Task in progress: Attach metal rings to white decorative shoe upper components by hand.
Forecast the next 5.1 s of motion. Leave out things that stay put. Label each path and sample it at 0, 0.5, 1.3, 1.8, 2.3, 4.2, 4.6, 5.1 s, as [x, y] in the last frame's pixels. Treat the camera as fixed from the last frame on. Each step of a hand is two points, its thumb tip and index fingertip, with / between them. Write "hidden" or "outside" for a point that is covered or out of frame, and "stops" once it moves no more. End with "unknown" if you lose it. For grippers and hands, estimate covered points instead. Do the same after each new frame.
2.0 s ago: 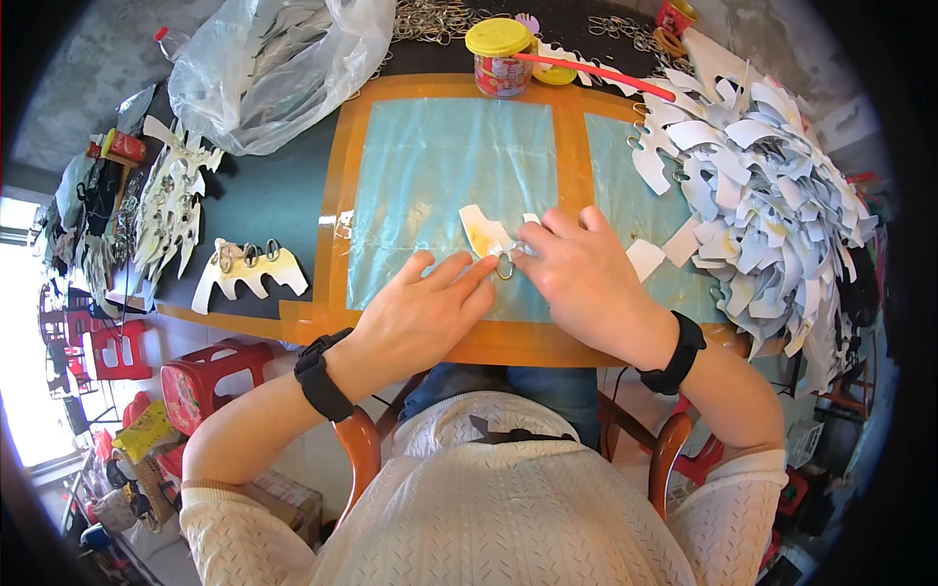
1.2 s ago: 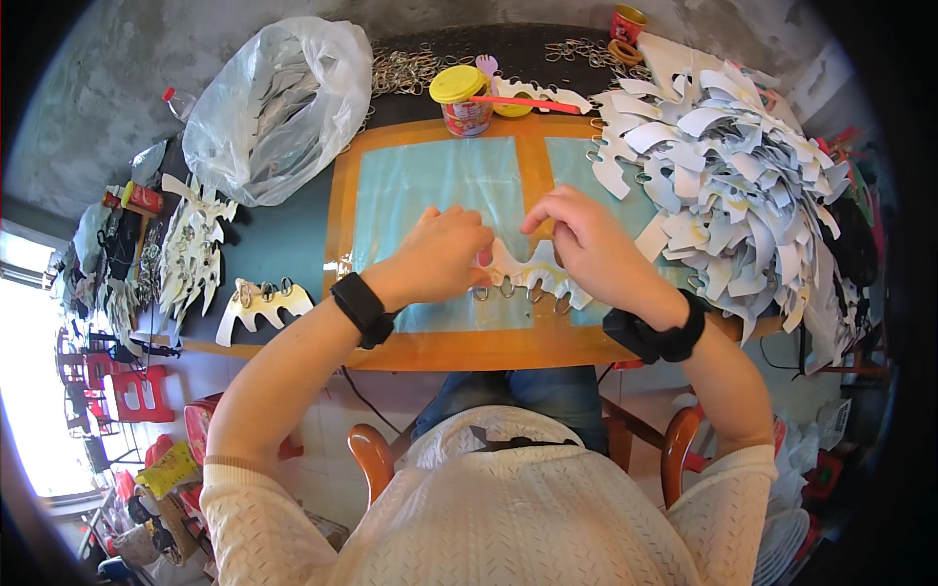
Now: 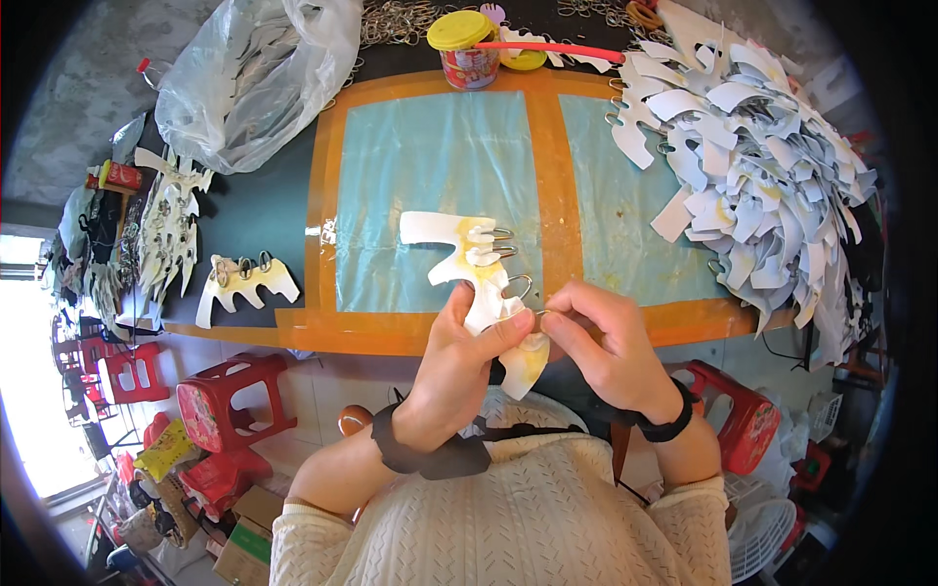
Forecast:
white notched shoe upper piece with metal rings: [487, 287] [495, 292] [506, 278] [508, 274] [515, 281] [510, 298] [508, 298] [502, 299]
left hand: [527, 312]/[509, 278] [535, 327]/[518, 294] [536, 315]/[526, 262] [539, 310]/[535, 276] [550, 353]/[539, 280] [508, 325]/[536, 309] [520, 340]/[535, 337] [547, 357]/[546, 335]
right hand: [548, 324]/[555, 328] [556, 330]/[558, 332] [552, 334]/[568, 347] [557, 309]/[577, 333] [553, 321]/[568, 342] [559, 313]/[556, 350] stops

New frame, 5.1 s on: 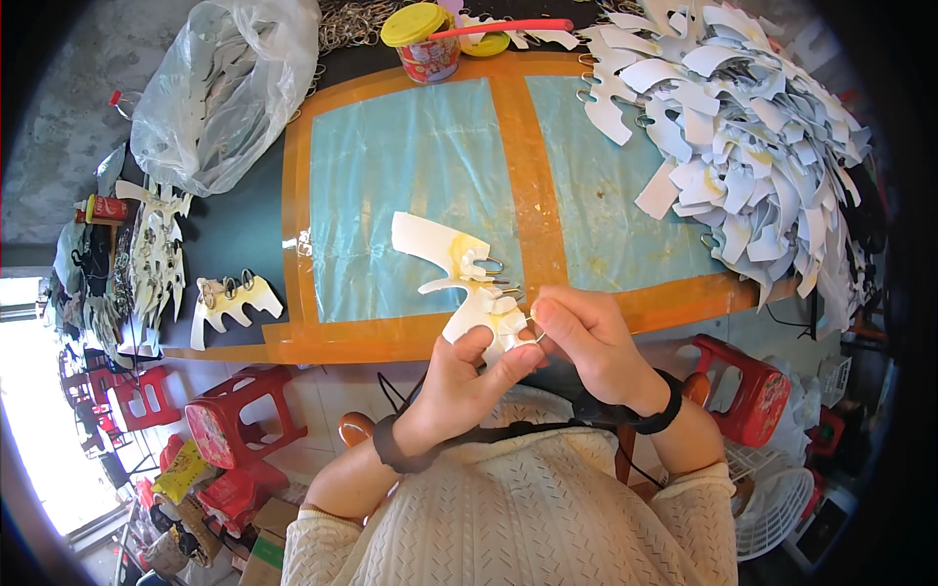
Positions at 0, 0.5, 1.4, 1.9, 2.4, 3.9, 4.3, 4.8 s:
white notched shoe upper piece with metal rings: [478, 297] [472, 314] [490, 298] [494, 301] [478, 314] [496, 327] [491, 315] [495, 326]
left hand: [530, 354]/[530, 330] [515, 334]/[525, 341] [539, 352]/[533, 338] [531, 352]/[526, 323] [521, 353]/[523, 340] [526, 357]/[521, 352] [531, 348]/[525, 344] [536, 362]/[523, 359]
right hand: [537, 306]/[542, 342] [535, 334]/[546, 356] [549, 311]/[547, 336] [548, 315]/[566, 335] [545, 352]/[567, 350] [550, 321]/[559, 338] [542, 316]/[549, 335] [545, 329]/[547, 340]

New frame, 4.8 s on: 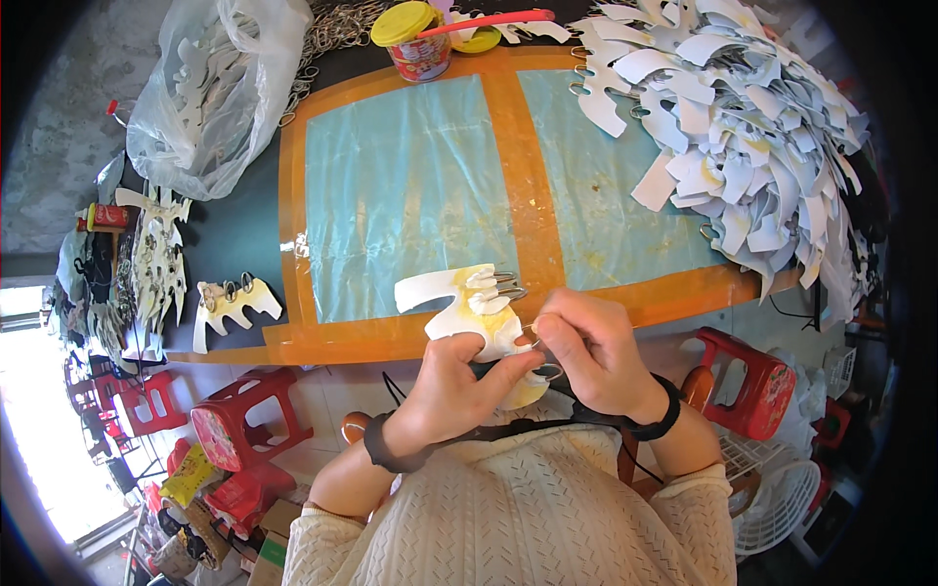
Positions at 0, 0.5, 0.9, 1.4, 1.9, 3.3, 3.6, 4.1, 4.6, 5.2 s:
white notched shoe upper piece with metal rings: [491, 324] [491, 318] [497, 309] [499, 327] [494, 324] [502, 324] [495, 318] [499, 327] [531, 351] [516, 359]
left hand: [534, 358]/[521, 356] [462, 309]/[512, 300] [525, 338]/[524, 327] [538, 357]/[533, 344] [530, 348]/[534, 333] [528, 344]/[535, 332] [519, 340]/[528, 323] [481, 319]/[480, 283] [464, 423]/[483, 339] [496, 322]/[488, 330]
right hand: [541, 326]/[544, 336] [562, 351]/[574, 346] [568, 332]/[575, 331] [551, 332]/[563, 334] [541, 322]/[552, 329] [544, 320]/[567, 333] [539, 322]/[560, 330] [538, 323]/[557, 328] [549, 302]/[554, 307] unknown

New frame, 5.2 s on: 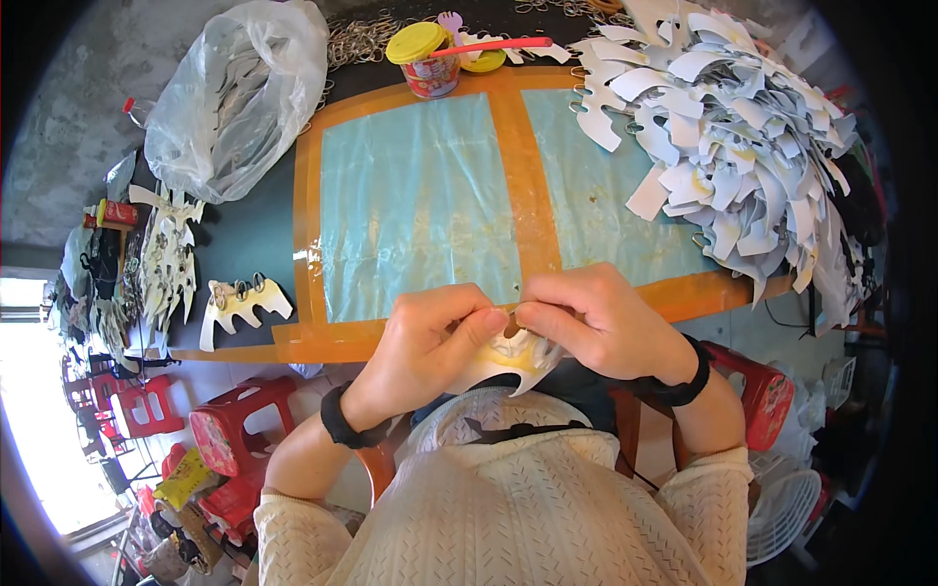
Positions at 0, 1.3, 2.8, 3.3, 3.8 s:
white notched shoe upper piece with metal rings: [517, 355] [519, 354] [546, 338] [524, 351] [518, 355]
left hand: [499, 320]/[492, 329] [509, 309]/[498, 315] [527, 314]/[518, 336] [498, 314]/[496, 332] [480, 306]/[491, 330]

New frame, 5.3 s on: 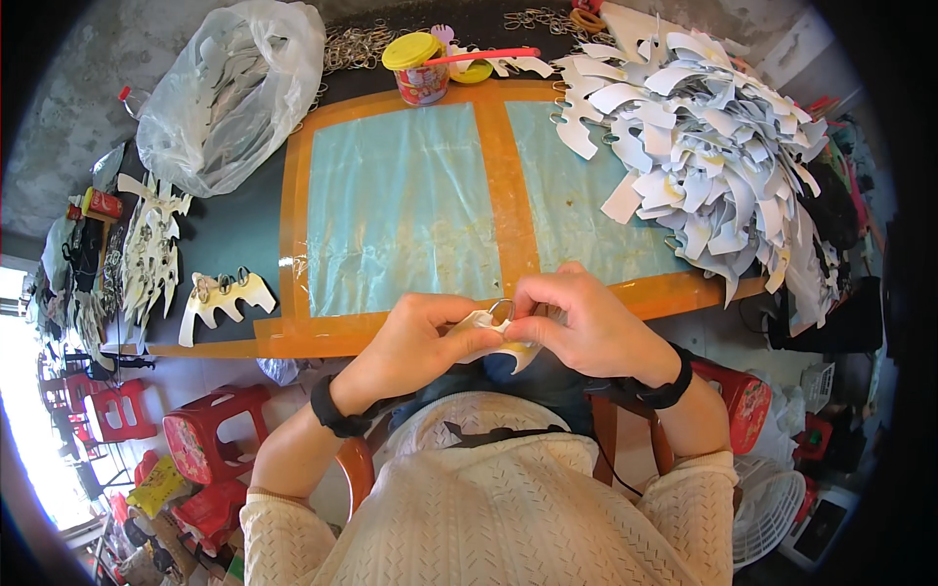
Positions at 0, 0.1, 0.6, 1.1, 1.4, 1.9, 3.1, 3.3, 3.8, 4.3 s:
white notched shoe upper piece with metal rings: [507, 341] [507, 340] [506, 324] [616, 267] [794, 47] hidden hidden hidden hidden hidden
white notched shoe upper piece with metal rings: [227, 296] [227, 296] [227, 296] [227, 296] [227, 296] [227, 296] [239, 314] [263, 308] [365, 298] [428, 274]
small crumpled beige lump: [204, 283] [204, 283] [204, 283] [204, 283] [204, 283] [204, 283] [219, 306] [256, 296] [245, 243] [250, 261]
left hand: [496, 335]/[488, 332] [496, 333]/[492, 332] [470, 311]/[468, 320] [466, 295]/[475, 289] [482, 336]/[490, 318] [441, 371]/[453, 350] [226, 327]/[221, 308] [257, 299]/[256, 263] [241, 253]/[246, 232] [230, 264]/[237, 244]
right hand: [511, 329]/[524, 319] [513, 326]/[524, 321] [544, 291]/[514, 270] [662, 252]/[634, 216] [821, 82]/[807, 61] [794, 101]/[782, 81] [276, 267]/[262, 251] [315, 254]/[291, 243] [443, 249]/[421, 229] [513, 213]/[494, 198]

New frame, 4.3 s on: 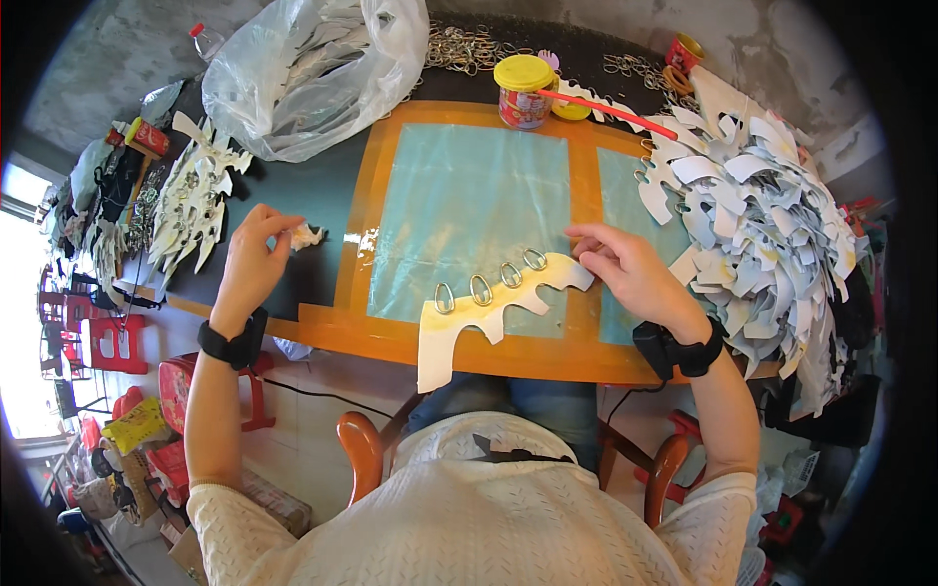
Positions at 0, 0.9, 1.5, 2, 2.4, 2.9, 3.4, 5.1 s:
white notched shoe upper piece with metal rings: [495, 299] [508, 289] [538, 292] [549, 291] [549, 287] [561, 281] [559, 280] [575, 309]
small crumpled beige lump: [305, 237] [327, 240] stops
left hand: [285, 236]/[296, 217] [519, 274]/[531, 238] [544, 258]/[545, 257] [557, 269]/[567, 275] [555, 259]/[552, 239] [563, 256]/[562, 214] [561, 261]/[559, 184] [586, 280]/[587, 240]
right hand: [586, 259]/[571, 239] [599, 255]/[569, 226] [570, 269]/[566, 229] [573, 273]/[577, 227] [588, 254]/[565, 238] [580, 256]/[573, 208] [583, 242]/[562, 201] [596, 304]/[583, 276]

